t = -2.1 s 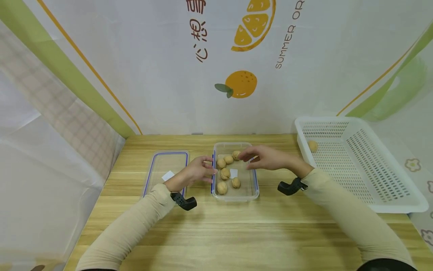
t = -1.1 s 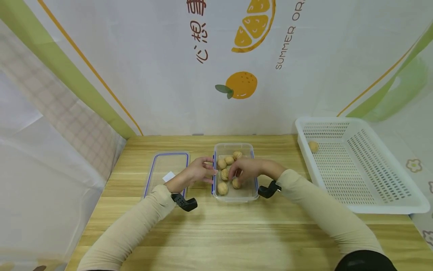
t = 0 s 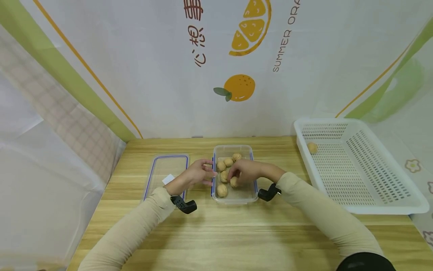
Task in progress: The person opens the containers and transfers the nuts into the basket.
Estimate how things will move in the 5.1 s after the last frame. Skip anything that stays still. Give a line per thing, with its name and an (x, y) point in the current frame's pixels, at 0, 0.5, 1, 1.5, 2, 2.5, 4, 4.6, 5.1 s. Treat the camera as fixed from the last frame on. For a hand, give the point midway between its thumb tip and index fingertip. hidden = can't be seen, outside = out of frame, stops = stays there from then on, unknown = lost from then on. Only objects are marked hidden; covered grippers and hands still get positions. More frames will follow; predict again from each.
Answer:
light brown walnut: (234, 182) (232, 177) (234, 166) (243, 155) (263, 142) (287, 131) (326, 130) (329, 140) (327, 145)
right hand: (229, 183) (228, 177) (230, 167) (239, 155) (259, 142) (283, 130) (323, 129) (324, 140) (325, 144)

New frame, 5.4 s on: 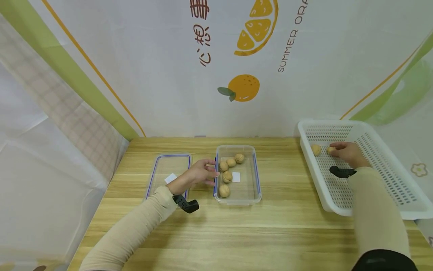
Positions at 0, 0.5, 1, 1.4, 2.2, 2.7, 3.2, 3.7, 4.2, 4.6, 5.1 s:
right hand: (329, 149) (328, 149) (329, 148) (333, 138) (328, 130) (316, 132) (301, 136) (281, 146) (259, 157) (244, 165) (232, 173)

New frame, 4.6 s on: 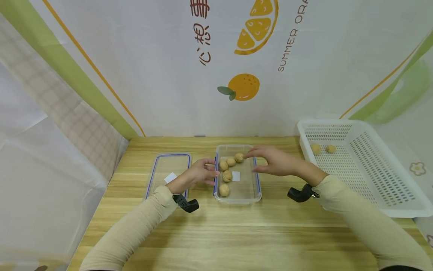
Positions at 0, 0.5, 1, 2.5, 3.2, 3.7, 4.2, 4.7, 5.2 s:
light brown walnut: (225, 190) (225, 190) (225, 190) (226, 193) (227, 192) (227, 192) (231, 184) (233, 173) (239, 160)
right hand: (244, 165) (232, 173) (227, 181) (221, 193) (222, 193) (222, 193) (226, 185) (228, 174) (235, 159)

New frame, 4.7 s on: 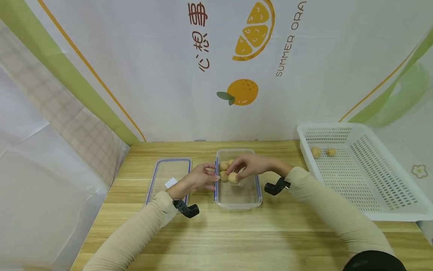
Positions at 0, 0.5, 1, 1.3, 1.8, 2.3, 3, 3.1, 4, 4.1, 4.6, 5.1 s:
light brown walnut: (233, 178) (239, 164) (256, 150) (269, 142) (292, 132) (312, 127) (329, 129) (330, 130) (342, 138) (343, 141) (344, 149) (343, 153)
right hand: (228, 178) (235, 163) (252, 150) (265, 141) (289, 129) (309, 125) (328, 127) (330, 127) (337, 135) (339, 137) (343, 147) (344, 152)

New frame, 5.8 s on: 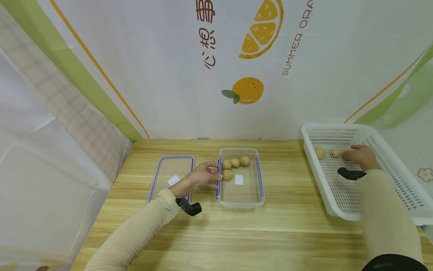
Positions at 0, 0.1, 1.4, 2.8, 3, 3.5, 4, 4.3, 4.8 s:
right hand: (348, 151) (349, 148) (324, 132) (277, 144) (268, 148) (251, 154) (241, 157) (235, 160) (230, 167)

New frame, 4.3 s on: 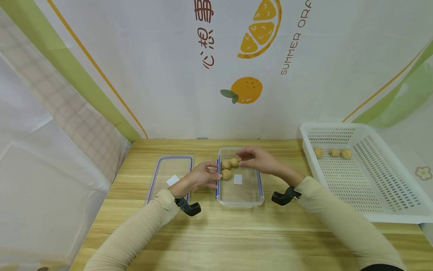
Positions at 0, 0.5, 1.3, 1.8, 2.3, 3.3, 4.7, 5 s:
light brown walnut: (227, 175) (227, 175) (226, 174) (226, 175) (226, 174) (231, 163) (269, 148) (280, 145)
right hand: (235, 160) (229, 167) (222, 175) (222, 175) (222, 175) (227, 163) (265, 147) (277, 143)

